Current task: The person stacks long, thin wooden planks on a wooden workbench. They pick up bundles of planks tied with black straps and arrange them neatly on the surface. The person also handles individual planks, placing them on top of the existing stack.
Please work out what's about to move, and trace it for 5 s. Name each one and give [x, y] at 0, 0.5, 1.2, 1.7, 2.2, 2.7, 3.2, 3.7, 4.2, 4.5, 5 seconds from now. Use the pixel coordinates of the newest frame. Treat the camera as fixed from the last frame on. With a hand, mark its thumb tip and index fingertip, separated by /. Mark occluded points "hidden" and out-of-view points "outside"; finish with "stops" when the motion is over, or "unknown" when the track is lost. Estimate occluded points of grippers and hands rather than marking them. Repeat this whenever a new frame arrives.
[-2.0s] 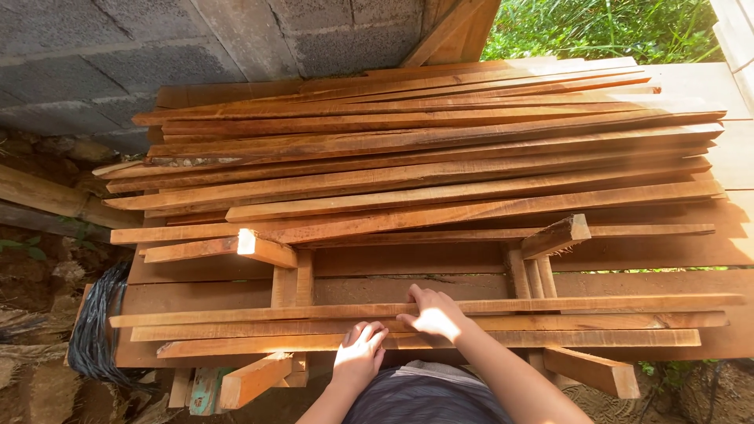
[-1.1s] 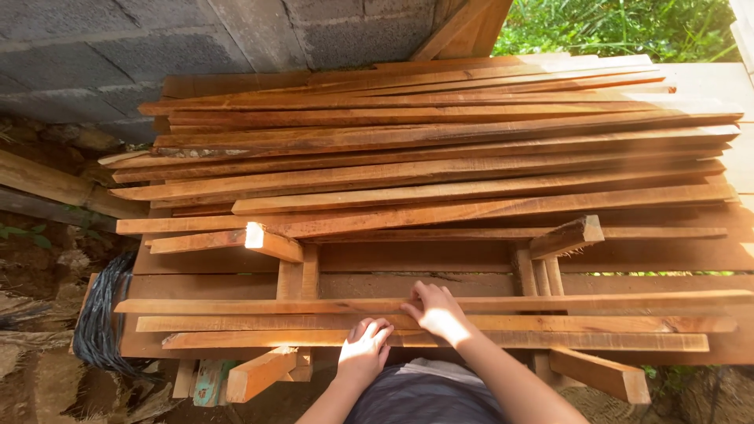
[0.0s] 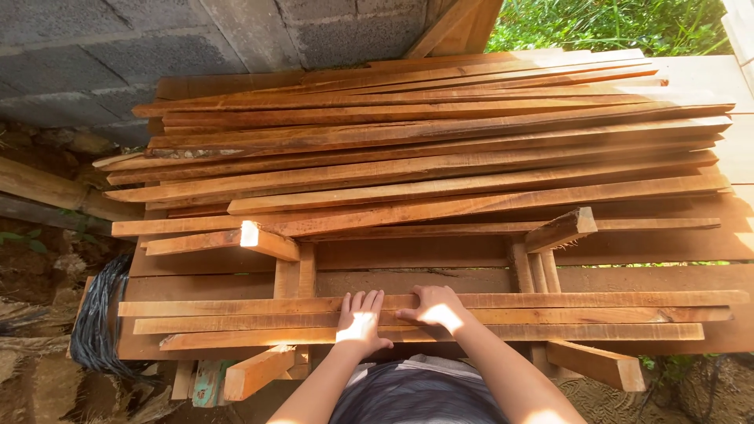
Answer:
orange wooden plank with a dark knot: [438, 207] [438, 207] [430, 210] [412, 177] [409, 285] [420, 267] [425, 289] stops
left hand: [388, 345]/[379, 290] [387, 344]/[377, 292] [352, 238]/[353, 218] [316, 200]/[315, 173] [338, 295]/[341, 273] [355, 283]/[349, 266] [374, 315]/[361, 280] [388, 346]/[382, 301] stops
right hand: [397, 316]/[419, 296] [395, 315]/[411, 294] [469, 221]/[476, 191] [477, 190]/[490, 161] [483, 302]/[492, 276] [451, 276]/[459, 255] [434, 302]/[445, 278] [418, 294]/[436, 277] [417, 295]/[427, 273] [413, 294]/[427, 277] [403, 292]/[415, 277]

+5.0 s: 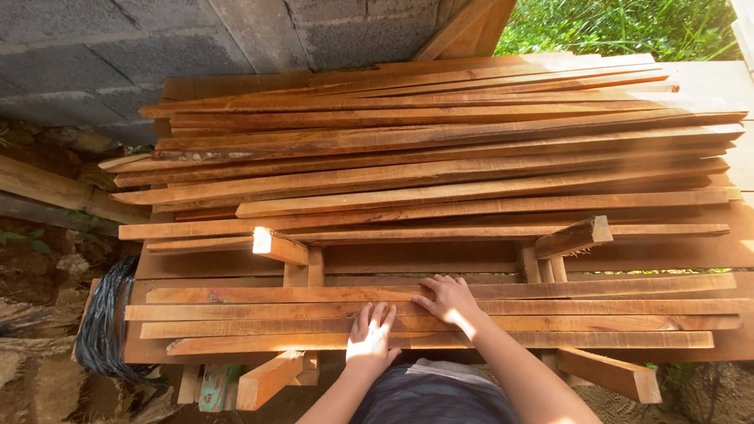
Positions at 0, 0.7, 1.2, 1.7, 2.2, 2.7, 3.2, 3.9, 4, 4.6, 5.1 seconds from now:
dark wooden plank with a bark patch: [448, 135] [448, 135] [448, 135] [448, 135] [448, 135] [448, 135] [433, 134] [451, 199] stops
left hand: [396, 352]/[391, 307] [397, 356]/[393, 285] [396, 355]/[392, 285] [397, 355]/[392, 284] [398, 352]/[391, 282] [404, 297]/[386, 288] [385, 155]/[366, 132] [381, 150]/[360, 124] [382, 151]/[361, 125] [382, 150]/[363, 134] [379, 139]/[361, 118]
right hand: [413, 299]/[423, 283] [406, 309]/[427, 286] [404, 306]/[428, 283] [404, 303]/[428, 284] [404, 303]/[428, 282] [404, 296]/[428, 288] [460, 149]/[472, 122] [453, 144]/[471, 113] [455, 147]/[472, 116] [458, 172]/[477, 151] [468, 128]/[486, 112]

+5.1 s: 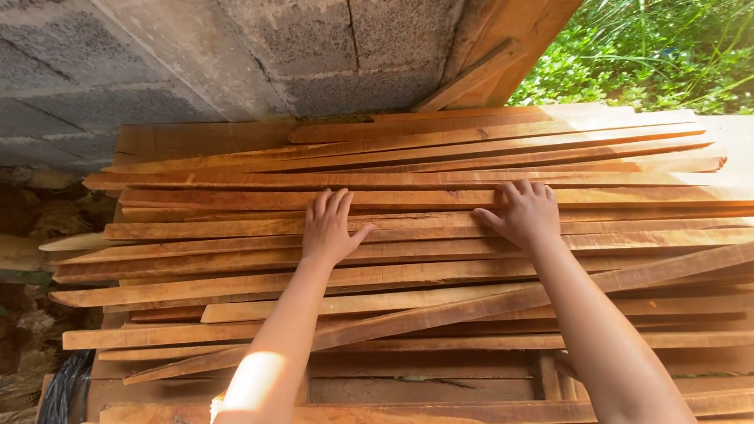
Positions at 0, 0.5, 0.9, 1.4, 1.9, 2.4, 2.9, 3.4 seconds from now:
wide reddish-orange wooden plank: [434, 199] [428, 230] [450, 240] stops
long orange plank with a tapered end: [419, 179] [419, 179] [419, 176] [415, 236] outside outside outside outside
left hand: [372, 226]/[351, 196] [369, 228]/[349, 238] [362, 196]/[346, 172] [359, 247]/[342, 226] outside outside outside outside
right hand: [481, 212]/[502, 189] [487, 236]/[508, 229] [481, 196]/[497, 167] [515, 248]/[535, 222] outside outside outside outside

